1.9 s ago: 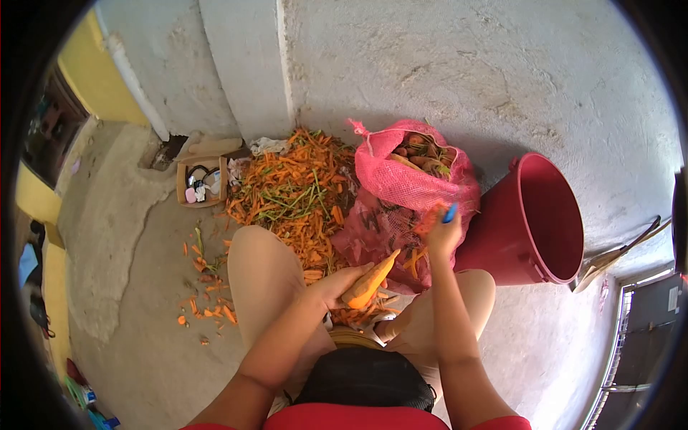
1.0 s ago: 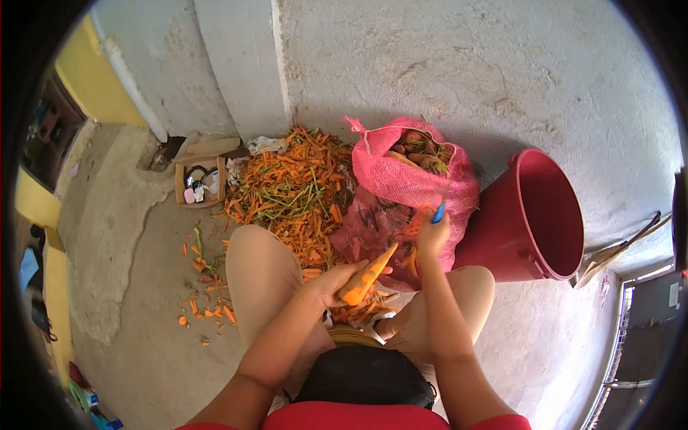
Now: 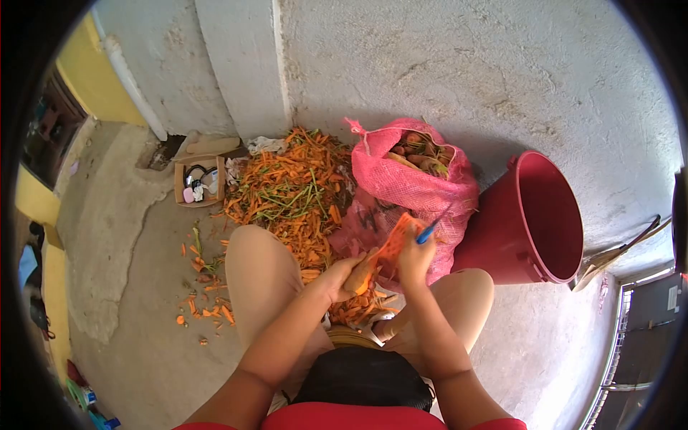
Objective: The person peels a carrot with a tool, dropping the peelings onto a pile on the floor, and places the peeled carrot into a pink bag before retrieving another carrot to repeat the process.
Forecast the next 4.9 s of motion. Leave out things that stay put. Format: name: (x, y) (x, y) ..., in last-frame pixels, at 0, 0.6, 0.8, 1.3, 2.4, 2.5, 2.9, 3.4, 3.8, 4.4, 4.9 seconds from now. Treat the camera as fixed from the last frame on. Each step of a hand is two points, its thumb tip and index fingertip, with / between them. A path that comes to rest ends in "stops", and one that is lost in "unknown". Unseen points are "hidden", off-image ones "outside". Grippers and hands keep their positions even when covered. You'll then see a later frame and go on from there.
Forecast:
orange plastic peeler: (394, 243) (370, 255) (370, 255) (371, 251) (371, 253) (371, 253) (371, 254) (429, 227) (369, 252) (419, 230) (375, 247)
blue-handled knife: (431, 228) (399, 242) (399, 242) (397, 228) (400, 240) (399, 240) (399, 241) (458, 220) (397, 243) (448, 221) (400, 231)
right hand: (410, 224)/(411, 224) (382, 237)/(384, 238) (384, 237)/(387, 239) (387, 229)/(392, 233) (381, 236)/(386, 236) (381, 238)/(385, 236) (381, 237)/(385, 235) (440, 213)/(442, 222) (380, 236)/(383, 233) (431, 219)/(431, 225) (386, 231)/(393, 232)

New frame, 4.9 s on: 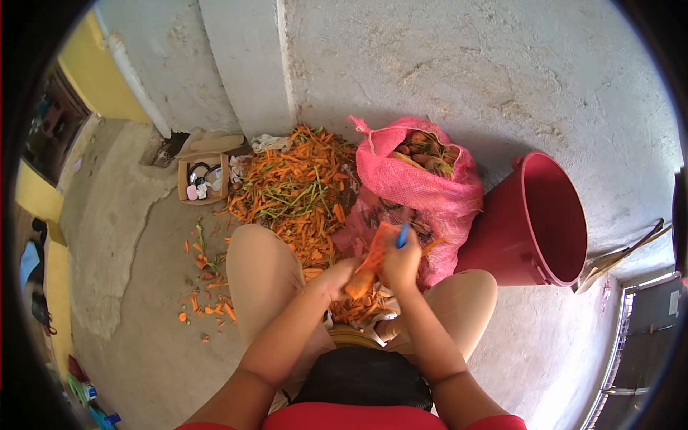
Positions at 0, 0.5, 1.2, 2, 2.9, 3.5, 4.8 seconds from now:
small tapered carrot: (361, 282) (361, 272) (355, 250) (356, 245) (354, 250) (363, 269) hidden
orange plastic peeler: (378, 247) (406, 239) (380, 282) (367, 271) (377, 285) hidden (446, 243)
blue-handled knife: (404, 231) (442, 224) (377, 254) (392, 238) (375, 259) hidden (471, 229)
left hand: (365, 255)/(376, 269) (368, 254)/(375, 263) (360, 258)/(354, 243) (360, 255)/(352, 239) (355, 260)/(355, 249) (365, 293)/(363, 283) (400, 216)/(397, 211)
right hand: (390, 231)/(396, 232) (420, 221)/(420, 222) (376, 267)/(377, 266) (371, 245)/(365, 242) (374, 268)/(377, 268) (369, 277)/(373, 279) (456, 226)/(451, 227)

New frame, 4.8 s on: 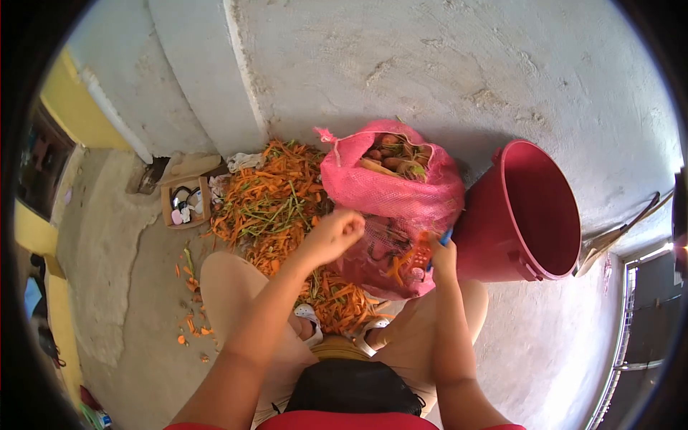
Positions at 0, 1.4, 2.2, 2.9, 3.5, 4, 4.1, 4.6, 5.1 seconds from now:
large split carrot: (378, 168) (303, 151) (298, 269) (288, 267) (304, 261) (329, 282) (331, 282) (336, 292) (336, 281)
orange plastic peeler: (420, 252) (403, 247) (366, 295) (318, 311) (355, 270) (348, 255) (336, 264) (340, 267) (368, 241)
blue-handled knife: (447, 234) (415, 228) (377, 268) (332, 280) (380, 249) (391, 231) (377, 236) (362, 235) (403, 218)
left hand: (362, 232)/(360, 227) (279, 159)/(281, 135) (276, 245)/(294, 247) (267, 251)/(278, 248) (281, 240)/(301, 239) (326, 254)/(345, 260) (326, 256)/(346, 259) (336, 265)/(351, 274) (330, 256)/(349, 265)
right hand: (430, 232)/(425, 234) (404, 233)/(407, 235) (365, 275)/(364, 278) (320, 290)/(324, 300) (361, 250)/(359, 256) (362, 227)/(361, 232) (350, 235)/(351, 237) (352, 241)/(359, 245) (380, 217)/(382, 223)

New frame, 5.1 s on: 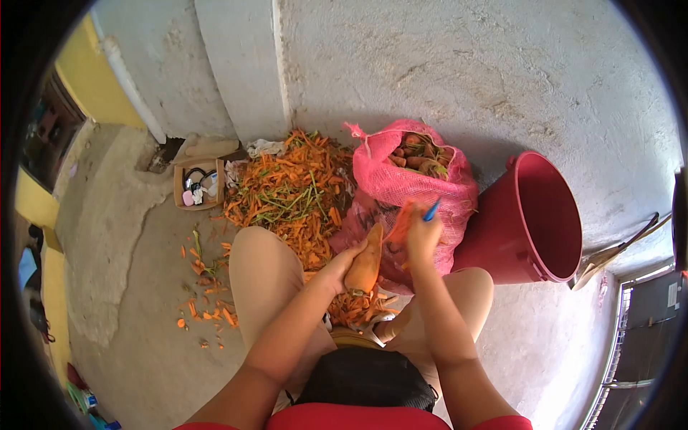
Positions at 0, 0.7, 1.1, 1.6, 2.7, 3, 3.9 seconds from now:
orange plastic peeler: (400, 227) (430, 211) (369, 250) (427, 209) (435, 212) (395, 231) (430, 214)
blue-handled knife: (434, 207) (464, 195) (399, 231) (457, 195) (469, 207) (434, 216) (460, 201)
left hand: (361, 240)/(377, 250) (369, 249)/(381, 260) (359, 241)/(377, 248) (368, 251)/(380, 267) (358, 240)/(380, 255) (357, 238)/(375, 247) (365, 246)/(378, 261)
right hand: (414, 205)/(414, 211) (447, 193)/(448, 201) (384, 229)/(385, 230) (441, 194)/(441, 203) (451, 200)/(448, 203) (412, 210)/(409, 212) (442, 197)/(443, 208)

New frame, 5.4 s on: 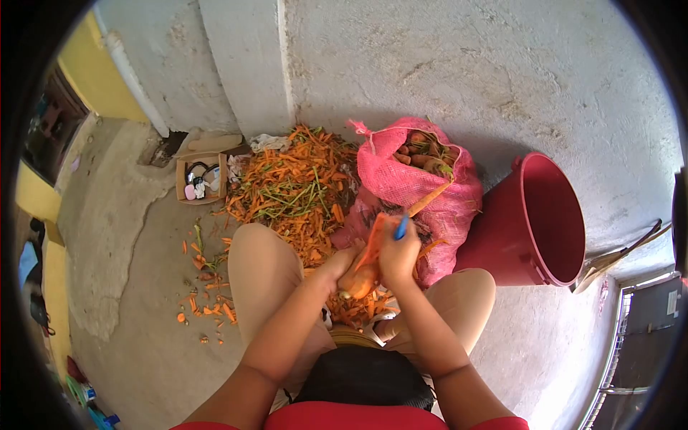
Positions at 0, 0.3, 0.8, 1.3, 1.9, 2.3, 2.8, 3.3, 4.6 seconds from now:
orange plastic peeler: (373, 242) (434, 207) (366, 247) (433, 213) (369, 245) (438, 214) (374, 246) (402, 230) (370, 248)
blue-handled knife: (404, 223) (466, 194) (399, 232) (461, 199) (398, 225) (470, 198) (406, 231) (437, 221) (397, 230)
left hand: (362, 243)/(378, 256) (368, 250)/(381, 268) (351, 238)/(368, 242) (366, 249)/(380, 265) (361, 240)/(377, 252) (363, 244)/(377, 260) (360, 240)/(376, 252) stops
right hand: (389, 221)/(393, 222) (447, 192)/(447, 198) (380, 227)/(381, 225) (447, 197)/(445, 205) (386, 222)/(389, 223) (453, 196)/(451, 201) (390, 227)/(391, 228) (412, 214)/(414, 213) (383, 231)/(389, 231)

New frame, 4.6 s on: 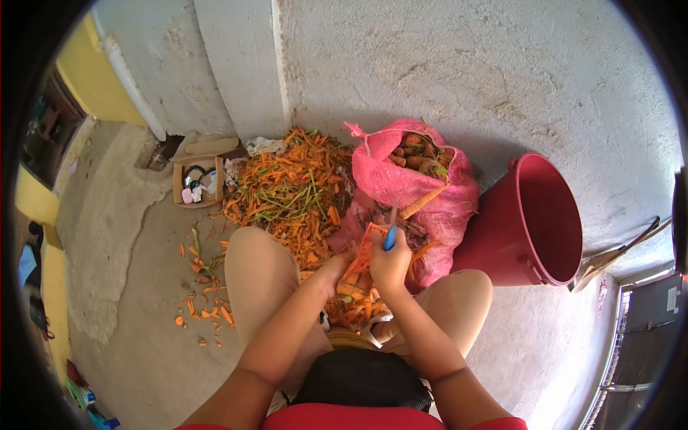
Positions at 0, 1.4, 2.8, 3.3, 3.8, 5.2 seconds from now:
large split carrot: (354, 279) (365, 276) (363, 266) (354, 261) (360, 269) (360, 268)
orange plastic peeler: (365, 250) (408, 223) (432, 212) (368, 237) (393, 223) (381, 227)
blue-handled knife: (391, 232) (433, 202) (461, 198) (398, 229) (420, 211) (404, 208)
right hand: (378, 233)/(384, 233) (419, 205)/(426, 217) (445, 196)/(446, 206) (375, 225)/(385, 218) (403, 211)/(412, 214) (397, 212)/(406, 208)

